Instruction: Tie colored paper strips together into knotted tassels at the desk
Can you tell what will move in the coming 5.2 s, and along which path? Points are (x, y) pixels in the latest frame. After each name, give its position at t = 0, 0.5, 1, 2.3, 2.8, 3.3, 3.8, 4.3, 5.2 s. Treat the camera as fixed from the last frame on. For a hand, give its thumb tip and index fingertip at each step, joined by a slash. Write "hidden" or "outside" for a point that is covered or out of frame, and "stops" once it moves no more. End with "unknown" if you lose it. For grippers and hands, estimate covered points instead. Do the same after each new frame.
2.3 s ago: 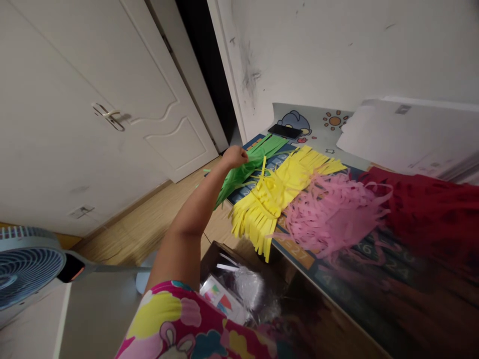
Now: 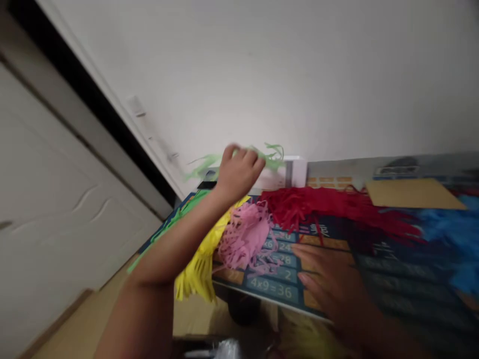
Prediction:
light green fringed paper strip: (243, 160) (304, 247) (345, 280) (341, 271) (339, 266) (337, 264) (335, 259) (334, 261) (330, 257)
left hand: (258, 162)/(260, 166) (291, 262)/(299, 265) (342, 293)/(354, 299) (321, 261)/(313, 265) (327, 279)/(324, 272) (315, 266)/(319, 261) (319, 255)/(316, 263) (316, 252)/(309, 259) (321, 255)/(320, 256)

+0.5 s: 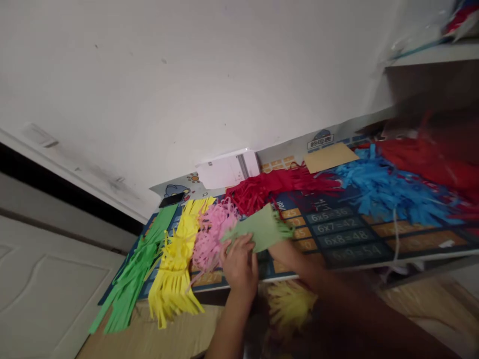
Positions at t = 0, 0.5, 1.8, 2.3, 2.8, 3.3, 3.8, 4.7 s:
light green fringed paper strip: (258, 229) (298, 242) (296, 236) (292, 233) (291, 232) (290, 229) (290, 231) (285, 228)
left hand: (250, 247)/(257, 245) (297, 254)/(306, 253) (280, 235)/(277, 240) (285, 247)/(283, 243) (276, 240)/(279, 235) (277, 231)/(277, 237) (276, 229)/(272, 237) (278, 230)/(278, 231)

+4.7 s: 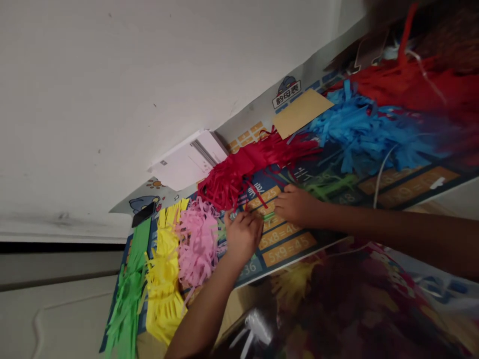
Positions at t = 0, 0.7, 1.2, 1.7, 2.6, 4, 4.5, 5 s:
light green fringed paper strip: (269, 217) (275, 216) (275, 217) (275, 216) (277, 218) (277, 215) (294, 257) (299, 281)
left hand: (262, 222)/(263, 223) (256, 222)/(258, 225) (257, 220)/(256, 225) (263, 224)/(268, 222) (263, 227)/(266, 226) (276, 225)/(276, 224) (273, 263)/(282, 256) (290, 252)/(293, 254)
right hand: (281, 212)/(282, 213) (291, 210)/(296, 212) (291, 207)/(297, 208) (287, 209)/(290, 213) (292, 208)/(292, 212) (284, 212)/(288, 218) unknown

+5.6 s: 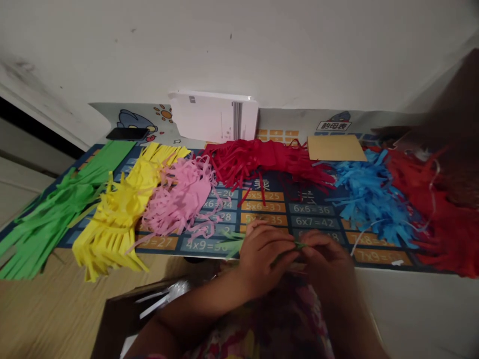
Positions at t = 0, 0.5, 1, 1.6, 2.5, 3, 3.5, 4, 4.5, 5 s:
light green fringed paper strip: (288, 249) (283, 245) (274, 263) (262, 283) (264, 269) (280, 257) (278, 254) (289, 257) (304, 253) (299, 251)
right hand: (300, 246)/(304, 247) (311, 253)/(313, 259) (336, 180)/(333, 181) (336, 183)/(333, 182) (307, 229)/(304, 225) (293, 248)/(293, 246) (296, 253)/(296, 250) (301, 257)/(300, 255) (311, 252)/(307, 251) (444, 178)/(434, 181)

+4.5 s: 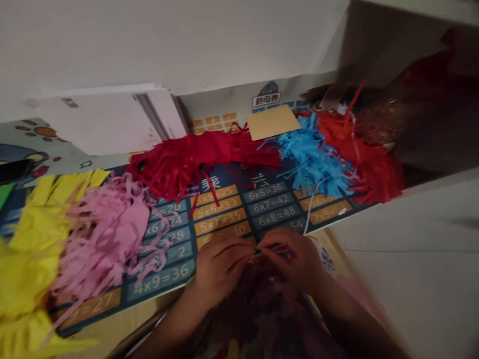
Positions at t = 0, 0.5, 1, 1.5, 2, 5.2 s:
light green fringed paper strip: (257, 252) (252, 251) (240, 274) (217, 296) (213, 298) (202, 293)
white string: (311, 207) (309, 198) (306, 196) (309, 204) (278, 215) (317, 192)
left hand: (250, 254)/(253, 252) (254, 255)/(253, 258) (248, 251)/(251, 251) (227, 252)/(223, 245) (220, 259)/(217, 252) (268, 306)/(273, 302)
right hand: (264, 248)/(260, 248) (353, 133)/(348, 137) (362, 109)/(355, 121) (340, 136)/(332, 142) (231, 260)/(232, 269) (393, 113)/(396, 110)

